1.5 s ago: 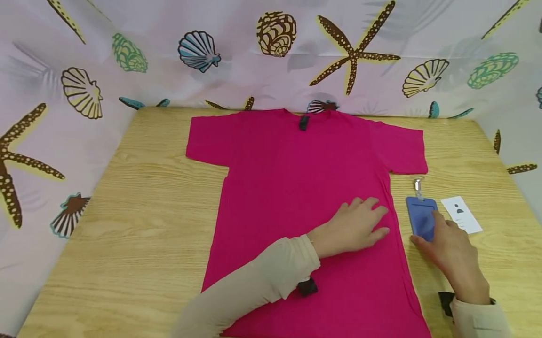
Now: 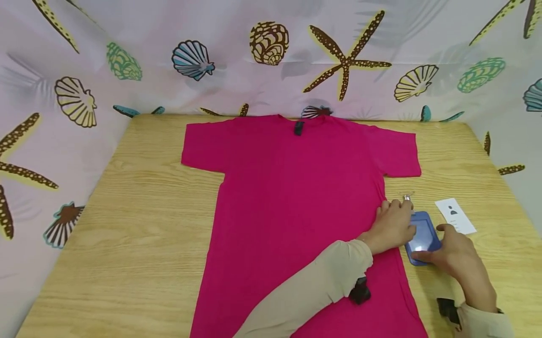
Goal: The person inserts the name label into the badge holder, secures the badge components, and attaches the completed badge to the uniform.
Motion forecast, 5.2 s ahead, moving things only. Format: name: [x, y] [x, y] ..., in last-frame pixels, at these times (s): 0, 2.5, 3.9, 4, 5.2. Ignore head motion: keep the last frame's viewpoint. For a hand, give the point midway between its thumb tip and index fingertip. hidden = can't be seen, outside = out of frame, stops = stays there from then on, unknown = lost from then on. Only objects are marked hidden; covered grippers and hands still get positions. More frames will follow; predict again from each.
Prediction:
blue badge holder frame with clear window: [422, 238] [324, 218] [333, 230] [333, 232] [337, 220]
metal badge clip with clear strap: [407, 199] [321, 192] [335, 205] [336, 207] [328, 201]
left hand: [384, 213] [307, 193] [303, 202] [302, 203] [307, 198]

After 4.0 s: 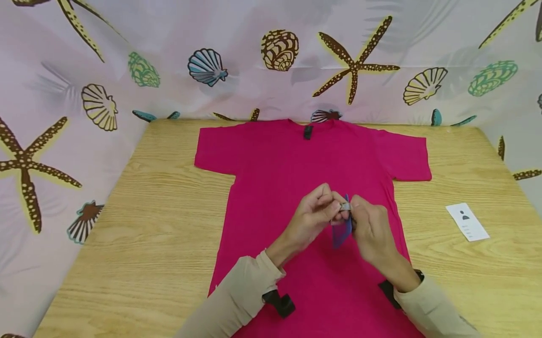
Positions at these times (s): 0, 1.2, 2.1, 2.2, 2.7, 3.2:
blue badge holder frame with clear window: [341, 229] [345, 218] [328, 222] [328, 222] [326, 226] [331, 229]
metal badge clip with clear strap: [344, 206] [336, 201] [340, 209] [340, 209] [337, 214] [350, 191]
left hand: [311, 201] [315, 198] [302, 209] [301, 209] [300, 213] [302, 216]
right hand: [334, 207] [342, 195] [326, 193] [322, 199] [318, 206] [318, 191]

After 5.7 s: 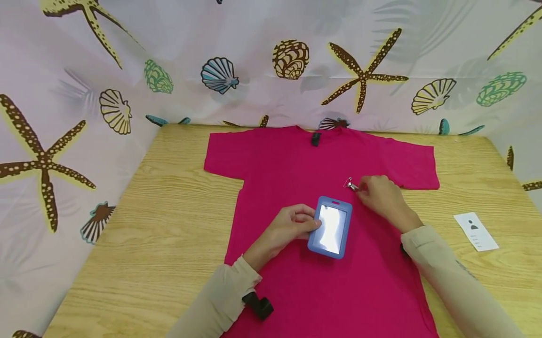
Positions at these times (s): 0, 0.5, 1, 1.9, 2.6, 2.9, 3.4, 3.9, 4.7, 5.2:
blue badge holder frame with clear window: [330, 228] [329, 227] [326, 219] [310, 222] [333, 214] [333, 215] [328, 214] stops
blue badge holder back plate: hidden hidden hidden [310, 222] [334, 214] stops
left hand: [300, 215] [299, 215] [296, 211] [307, 217] [298, 201] [298, 203] [293, 202] stops
right hand: [338, 189] [347, 185] [330, 187] [315, 201] [335, 209] [334, 211] stops

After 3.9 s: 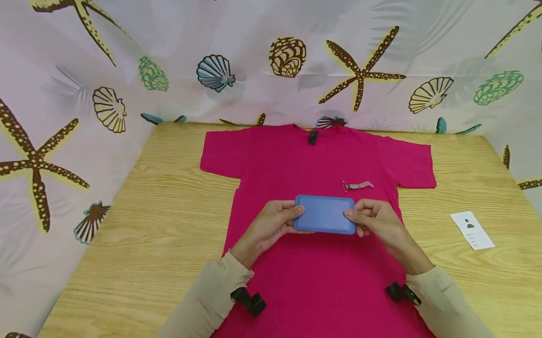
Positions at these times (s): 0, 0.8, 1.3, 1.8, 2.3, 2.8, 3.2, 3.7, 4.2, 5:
right hand: [328, 211] [330, 212] [330, 213] [331, 213] [331, 213] [333, 212] [334, 212] [335, 210] [336, 203] [338, 202]

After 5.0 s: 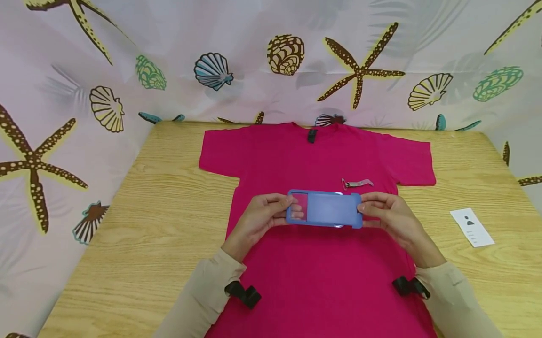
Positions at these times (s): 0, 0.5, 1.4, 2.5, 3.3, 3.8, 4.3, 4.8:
blue badge holder frame with clear window: [316, 208] [315, 209] [316, 208] [313, 207] [311, 206] [309, 205] stops
blue badge holder back plate: [335, 209] [335, 210] [339, 209] [340, 208] [342, 207] [346, 206] [354, 209] [356, 207]
left hand: [279, 199] [274, 198] [274, 198] [271, 198] [269, 197] [267, 196] stops
right hand: [337, 200] [338, 202] [341, 200] [342, 200] [345, 199] [348, 198] [357, 199] [359, 199]

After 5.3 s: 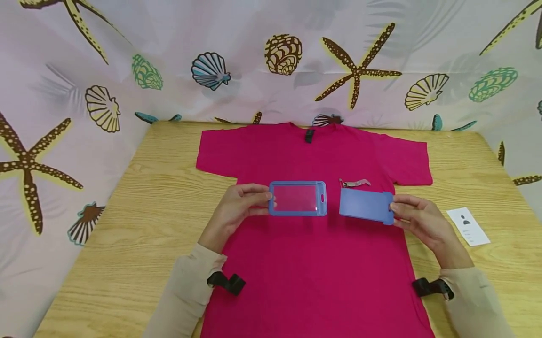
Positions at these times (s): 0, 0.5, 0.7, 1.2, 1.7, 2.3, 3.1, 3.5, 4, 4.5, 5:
white name label card: [468, 226] [468, 226] [468, 226] [468, 226] [468, 226] [468, 226] [468, 226] [470, 228] [473, 228] [469, 227] [458, 223]
right hand: [365, 200] [365, 199] [365, 199] [363, 201] [363, 198] [366, 199] [408, 201] [429, 208] [438, 213] [435, 210] [426, 201]

